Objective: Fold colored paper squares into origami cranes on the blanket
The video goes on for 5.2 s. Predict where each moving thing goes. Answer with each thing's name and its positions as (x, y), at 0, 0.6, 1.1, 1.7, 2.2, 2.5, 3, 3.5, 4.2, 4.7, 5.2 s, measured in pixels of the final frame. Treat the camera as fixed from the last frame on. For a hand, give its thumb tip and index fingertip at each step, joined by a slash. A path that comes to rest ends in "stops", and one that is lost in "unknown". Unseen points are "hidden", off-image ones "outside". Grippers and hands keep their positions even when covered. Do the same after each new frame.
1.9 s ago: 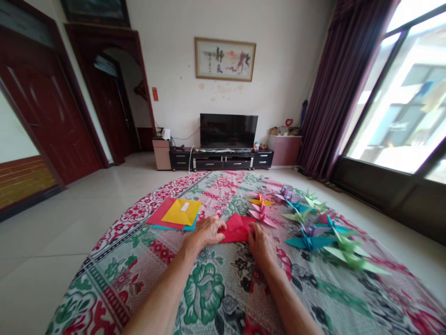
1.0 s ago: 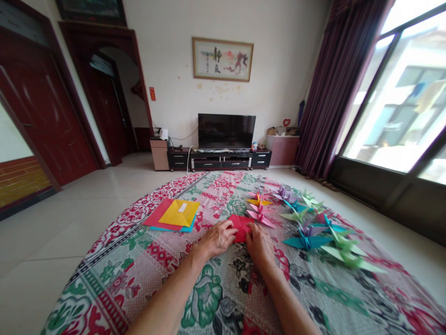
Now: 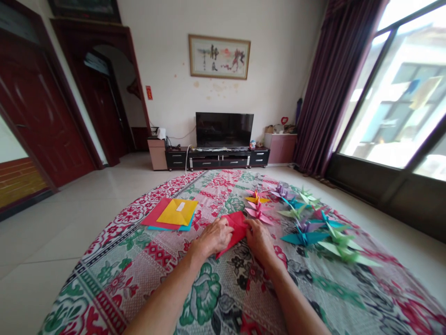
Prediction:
right hand: (250, 227)/(244, 222) (246, 225)/(241, 224) (244, 223)/(242, 226) (243, 222)/(241, 225) (242, 223)/(241, 226) (244, 223)/(241, 224) (248, 227)/(245, 229) (242, 231)/(244, 230) (246, 231)/(247, 225) (241, 230)/(237, 221) (233, 234)/(228, 232)

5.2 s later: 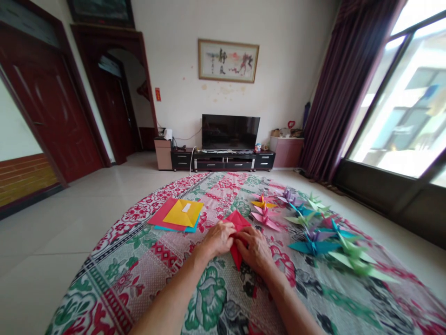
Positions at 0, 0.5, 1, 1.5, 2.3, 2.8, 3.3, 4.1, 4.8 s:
left hand: (232, 237)/(238, 237) (229, 230)/(234, 228) (231, 233)/(237, 234) (231, 233)/(237, 234) (232, 233)/(239, 231) (234, 234)/(239, 233) (240, 234)/(239, 234) (241, 234)/(242, 235) (239, 240)/(240, 229)
right hand: (239, 239)/(234, 236) (242, 239)/(234, 237) (241, 238)/(235, 233) (240, 237)/(236, 232) (240, 238)/(236, 231) (240, 238)/(237, 232) (242, 238)/(238, 229) (243, 238)/(239, 233) (245, 229)/(244, 229)

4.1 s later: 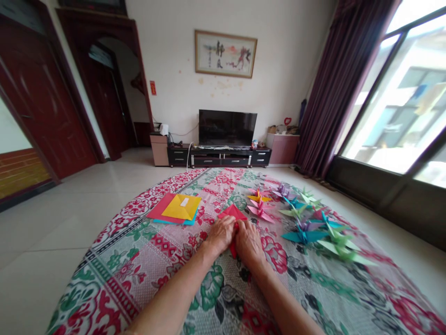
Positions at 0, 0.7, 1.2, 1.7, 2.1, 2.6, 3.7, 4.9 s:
left hand: (237, 226)/(239, 227) (236, 231)/(237, 222) (231, 228)/(237, 222) (234, 229)/(237, 222) (234, 229)/(237, 222) (233, 226)/(236, 221) (233, 222)/(236, 216) (233, 222)/(236, 216)
right hand: (239, 230)/(235, 226) (241, 222)/(240, 222) (241, 226)/(239, 225) (238, 233)/(235, 227) (236, 238)/(235, 229) (241, 237)/(234, 230) (235, 240)/(234, 244) (239, 234)/(236, 228)

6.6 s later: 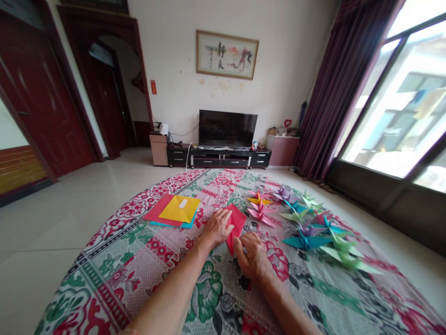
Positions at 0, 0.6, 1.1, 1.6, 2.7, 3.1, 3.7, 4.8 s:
red paper square: (236, 224) (231, 226) (229, 230) (222, 226) (236, 214) (231, 206) (232, 208) (233, 216)
left hand: (232, 226)/(233, 213) (221, 223)/(227, 208) (215, 221)/(225, 204) (207, 208)/(212, 190) (216, 216)/(231, 206) (216, 211)/(221, 209) (221, 214)/(222, 214) (223, 209)/(221, 198)
right hand: (236, 238)/(234, 247) (231, 230)/(236, 213) (241, 231)/(238, 208) (241, 232)/(234, 215) (251, 221)/(246, 209) (250, 223)/(243, 214) (246, 215)/(242, 215) (245, 213)/(244, 210)

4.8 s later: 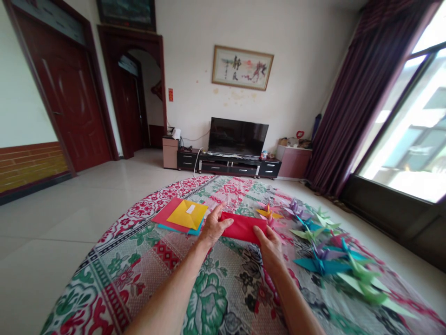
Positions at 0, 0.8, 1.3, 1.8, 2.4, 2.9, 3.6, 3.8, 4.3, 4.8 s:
red paper square: (242, 228) (243, 229) (243, 229) (243, 230) (241, 230) (238, 234) (238, 241) stops
left hand: (232, 219)/(230, 207) (229, 216)/(230, 216) (229, 216)/(228, 218) (229, 216)/(226, 219) (228, 216)/(225, 221) (226, 219)/(224, 225) (225, 228)/(224, 230) (225, 228)/(224, 229) (227, 227)/(228, 228) (228, 231)/(228, 229)
right hand: (255, 226)/(254, 222) (257, 226)/(253, 225) (258, 226)/(253, 225) (259, 226)/(254, 229) (259, 227)/(254, 230) (254, 231)/(252, 239) (253, 239)/(252, 244) (253, 239)/(254, 237) (250, 238)/(246, 239) (243, 241)/(245, 238)

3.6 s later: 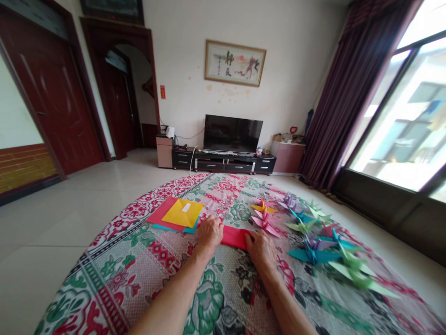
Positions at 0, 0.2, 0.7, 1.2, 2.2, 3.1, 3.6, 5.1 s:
left hand: (221, 224)/(220, 227) (221, 225)/(220, 226) (222, 224)/(224, 225) (224, 227)/(223, 226) (225, 239)/(225, 230) (219, 234)/(223, 229) (224, 239)/(226, 231) (215, 242)/(227, 236)
right hand: (248, 234)/(247, 238) (249, 234)/(250, 232) (246, 233)/(242, 235) (239, 237)/(241, 233) (247, 244)/(243, 235) (241, 241)/(248, 239) (244, 244)/(247, 235) (252, 238)/(247, 234)

